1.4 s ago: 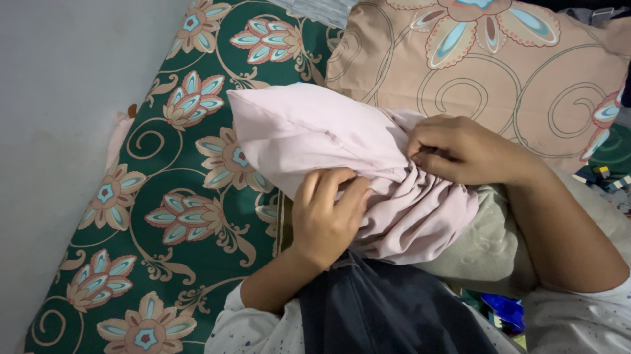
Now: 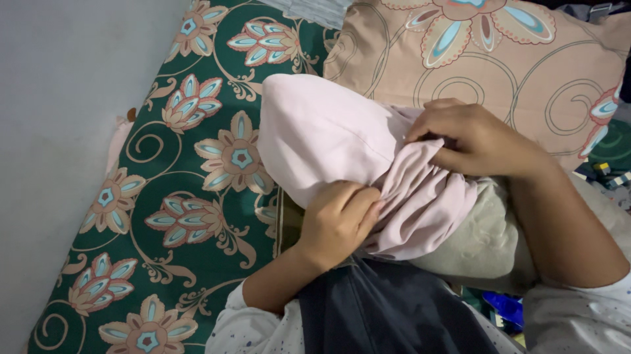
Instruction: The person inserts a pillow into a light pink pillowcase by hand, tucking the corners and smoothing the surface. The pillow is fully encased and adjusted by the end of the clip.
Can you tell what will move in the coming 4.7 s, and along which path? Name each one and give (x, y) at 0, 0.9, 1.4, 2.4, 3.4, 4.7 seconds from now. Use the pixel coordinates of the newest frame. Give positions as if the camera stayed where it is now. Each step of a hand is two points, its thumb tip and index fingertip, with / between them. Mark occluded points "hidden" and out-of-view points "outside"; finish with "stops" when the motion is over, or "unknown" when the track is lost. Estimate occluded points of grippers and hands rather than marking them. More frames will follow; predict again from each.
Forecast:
light pink pillowcase: (365, 157) (362, 137) (357, 125) (366, 102) (353, 120) (345, 119)
beige embroidered pillow: (478, 236) (485, 224) (495, 214) (524, 170) (529, 176) (512, 168)
left hand: (384, 204)/(378, 196) (365, 198)/(361, 193) (390, 226)/(388, 220) (380, 206)/(376, 180) (389, 221)/(378, 206) (358, 212)/(356, 203)
right hand: (434, 155)/(412, 142) (438, 158)/(423, 132) (445, 163)/(419, 131) (393, 171)/(385, 158) (432, 190)/(415, 168) (377, 219)/(371, 201)

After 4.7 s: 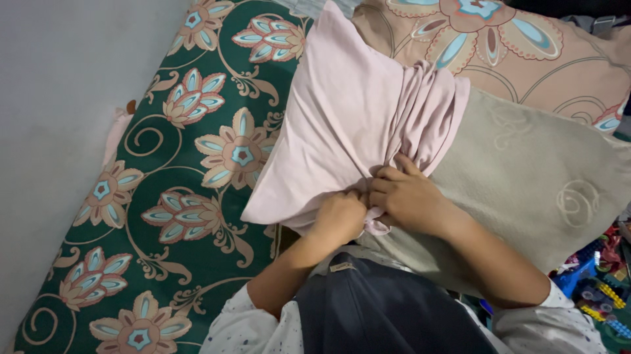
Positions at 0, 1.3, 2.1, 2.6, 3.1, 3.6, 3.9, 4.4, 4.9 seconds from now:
light pink pillowcase: (353, 120) (355, 120) (352, 129) (358, 129) (365, 126) (364, 125) (370, 121) (373, 127) (374, 126)
beige embroidered pillow: (518, 177) (514, 176) (518, 174) (526, 165) (533, 163) (549, 180) (532, 191) (512, 207) (510, 211)
left hand: (360, 214)/(359, 204) (358, 237)/(340, 225) (407, 259)/(389, 256) (413, 256)/(398, 251) (410, 229)/(413, 211) (420, 230)/(416, 214) (415, 217)/(418, 180) (442, 207)/(432, 181) (452, 167)/(453, 149)
right hand: (381, 222)/(375, 203) (401, 182)/(383, 168) (408, 187)/(386, 187) (441, 185)/(420, 181) (451, 180)/(436, 169) (461, 151)/(447, 131) (476, 149)/(467, 128) (480, 153)/(464, 135) (466, 145)/(455, 118)

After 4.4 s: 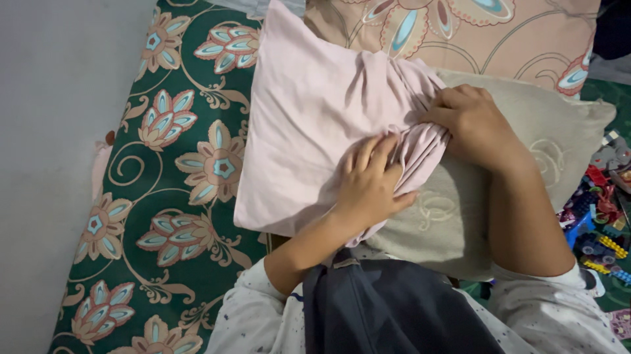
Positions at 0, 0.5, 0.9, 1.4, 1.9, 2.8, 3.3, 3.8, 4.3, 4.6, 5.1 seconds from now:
light pink pillowcase: (330, 128) (332, 126) (334, 126) (317, 127) (282, 123) (309, 136) (325, 146) (317, 149) (269, 129) (267, 141) (285, 148)
beige embroidered pillow: (478, 182) (478, 186) (475, 179) (469, 172) (443, 163) (497, 142) (496, 182) (495, 191) (488, 162) (485, 175) (497, 179)
left hand: (412, 194)/(397, 171) (415, 152)/(412, 134) (421, 160)/(428, 146) (418, 155)/(394, 107) (366, 147)/(358, 123) (411, 175)/(408, 152) (429, 213)/(429, 192) (421, 185)/(417, 150) (351, 117)/(361, 99) (341, 149)/(351, 137) (375, 161)/(380, 147)
right hand: (440, 133)/(420, 118) (426, 128)/(408, 103) (434, 113)/(413, 79) (411, 106)/(408, 78) (375, 102)/(372, 90) (407, 113)/(411, 102) (439, 147)/(427, 117) (426, 167)/(415, 142) (377, 125)/(366, 101) (402, 162)/(383, 128) (422, 157)/(401, 141)

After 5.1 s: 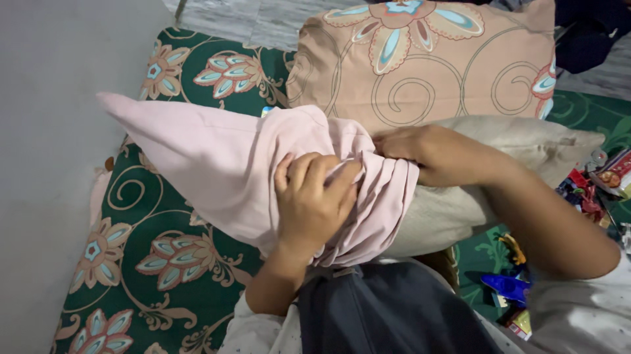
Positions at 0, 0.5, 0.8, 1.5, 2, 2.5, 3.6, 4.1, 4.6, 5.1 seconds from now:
light pink pillowcase: (266, 172) (290, 169) (291, 167) (291, 156) (285, 154) (285, 148) (285, 147) (284, 141) (290, 140) (286, 153)
beige embroidered pillow: (468, 192) (465, 186) (462, 186) (447, 175) (457, 149) (460, 144) (449, 144) (442, 140) (448, 136) (438, 142)
left hand: (352, 180)/(355, 166) (408, 184)/(407, 175) (425, 189)/(428, 176) (386, 206)/(376, 199) (401, 210)/(393, 202) (362, 201)/(357, 185) (363, 213)/(347, 202) (354, 215)/(345, 214) (354, 208)/(352, 198) (369, 223)/(360, 218)
right hand: (398, 174)/(377, 159) (402, 174)/(399, 161) (404, 167)/(398, 150) (397, 117)/(401, 107) (380, 165)/(370, 153) (380, 160)/(373, 140) (376, 180)/(357, 172) (373, 162)/(363, 157) (383, 206)/(360, 165) (371, 178)/(355, 156)

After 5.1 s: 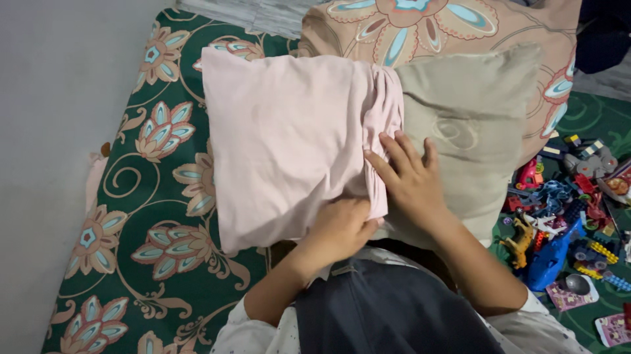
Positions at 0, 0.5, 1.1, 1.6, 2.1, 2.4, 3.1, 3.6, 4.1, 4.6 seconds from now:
light pink pillowcase: (301, 146) (302, 145) (300, 135) (299, 136) (290, 126) (292, 128) (305, 142) (316, 148) stops
beige embroidered pillow: (458, 143) (459, 137) (452, 127) (446, 132) (444, 127) (444, 123) (451, 126) (466, 132) (464, 129) (476, 128)
left hand: (381, 221)/(372, 216) (363, 210)/(364, 192) (346, 201)/(344, 192) (348, 191)/(343, 188) (316, 197)/(304, 193) (346, 208)/(337, 203) (388, 227)/(378, 220) (401, 244)/(396, 232) (378, 178)/(367, 163) (401, 190)/(402, 169)
right hand: (385, 176)/(370, 153) (387, 163)/(377, 135) (384, 211)/(381, 159) (370, 186)/(363, 174) (372, 171)/(361, 152) (371, 166)/(365, 152) (376, 188)/(352, 159) (400, 160)/(388, 123) (400, 156)/(392, 126) (408, 129)/(395, 109)

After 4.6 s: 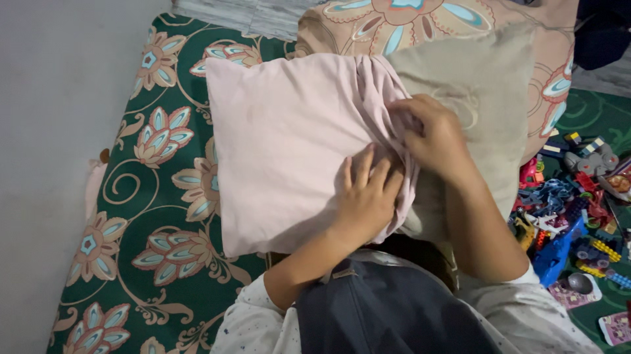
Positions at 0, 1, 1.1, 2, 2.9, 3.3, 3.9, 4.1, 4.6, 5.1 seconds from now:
light pink pillowcase: (314, 149) (320, 153) (320, 152) (316, 159) (308, 168) (309, 177) (328, 176) (324, 175) (326, 171) (327, 181)
beige embroidered pillow: (473, 128) (486, 137) (486, 137) (491, 145) (500, 146) (523, 153) (597, 140) (583, 140) (587, 147) (557, 146)
left hand: (399, 190)/(400, 169) (406, 216)/(413, 189) (405, 214)/(413, 190) (386, 161)/(380, 130) (391, 172)/(376, 133) (403, 206)/(388, 172) (417, 221)/(392, 195) (405, 218)/(389, 194) (394, 210)/(379, 189) (335, 182)/(316, 166)
right hand: (406, 129)/(393, 109) (419, 90)/(416, 82) (420, 88)/(417, 82) (420, 116)/(417, 107) (424, 154)/(415, 128) (417, 150)/(414, 140) (505, 131)/(501, 123) (485, 130)/(486, 127) (482, 145)/(486, 134) (463, 162)/(471, 148)

